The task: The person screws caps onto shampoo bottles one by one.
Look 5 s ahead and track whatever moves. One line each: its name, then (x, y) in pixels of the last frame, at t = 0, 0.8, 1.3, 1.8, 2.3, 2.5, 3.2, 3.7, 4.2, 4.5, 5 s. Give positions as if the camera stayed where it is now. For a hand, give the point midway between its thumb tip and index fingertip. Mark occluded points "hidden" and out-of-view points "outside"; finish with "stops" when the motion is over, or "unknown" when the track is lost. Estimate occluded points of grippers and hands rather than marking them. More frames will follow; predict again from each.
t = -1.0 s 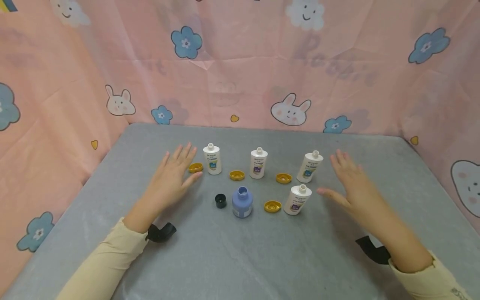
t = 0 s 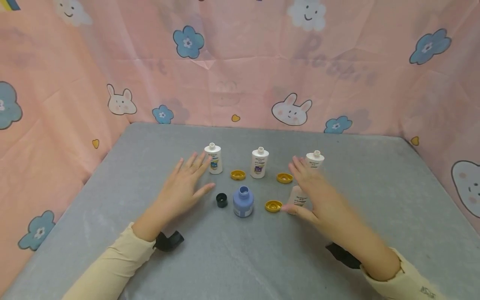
blue bottle: (243, 203) (243, 203) (243, 203) (243, 203) (243, 203) (243, 203) (244, 202) (249, 194) (251, 192) (252, 193) (254, 194)
black screw cap: (221, 200) (221, 200) (221, 200) (221, 200) (221, 200) (221, 200) (221, 197) (219, 179) (226, 173) (227, 175) (228, 176)
left hand: (220, 170) (230, 180) (234, 187) (234, 194) (233, 197) (234, 198) (232, 199) (230, 181) (236, 174) (236, 177) (240, 177)
right hand: (291, 186) (261, 196) (255, 197) (253, 199) (250, 198) (249, 200) (250, 199) (255, 194) (256, 191) stops

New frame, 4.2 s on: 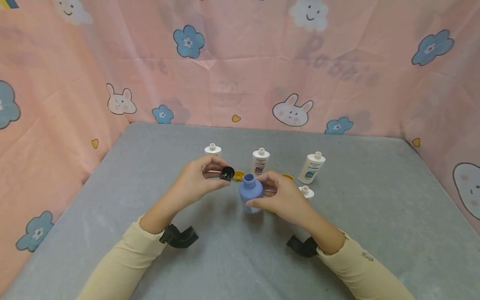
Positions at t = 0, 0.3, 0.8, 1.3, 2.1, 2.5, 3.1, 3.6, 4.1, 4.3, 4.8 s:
black screw cap: (227, 174) (228, 176) (229, 178) (228, 176) (234, 182) (236, 183) stops
left hand: (237, 176) (237, 178) (240, 178) (237, 176) (242, 179) (244, 181) (242, 177) (243, 179) (243, 181) (242, 178) (242, 182)

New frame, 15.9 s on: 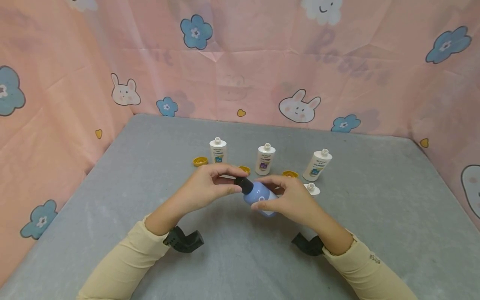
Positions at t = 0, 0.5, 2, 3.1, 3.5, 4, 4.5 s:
blue bottle: (260, 197) (260, 197) (261, 196) (259, 202) (254, 200) (236, 192) (230, 192)
black screw cap: (245, 185) (245, 184) (246, 182) (245, 186) (244, 185) (232, 175) (229, 175)
left hand: (251, 182) (251, 182) (253, 179) (254, 185) (253, 183) (246, 175) (243, 176)

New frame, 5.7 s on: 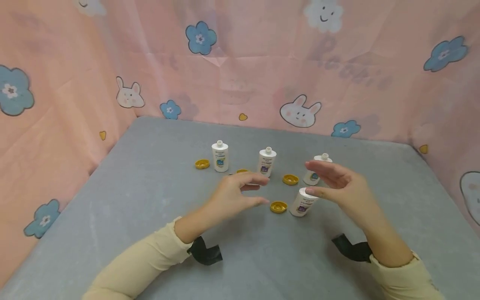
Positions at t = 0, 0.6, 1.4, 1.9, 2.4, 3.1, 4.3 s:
white shampoo bottle with purple label: (303, 203) (303, 203) (308, 201) (306, 198) (313, 192) (314, 193) (309, 202)
gold oval cap: (278, 207) (278, 207) (278, 206) (280, 196) (281, 182) (276, 178) (282, 188)
left hand: (275, 191) (294, 196) (290, 207) (290, 195) (289, 185) (282, 179) (288, 188)
right hand: (311, 174) (311, 191) (304, 200) (303, 199) (311, 190) (310, 191) (302, 199)

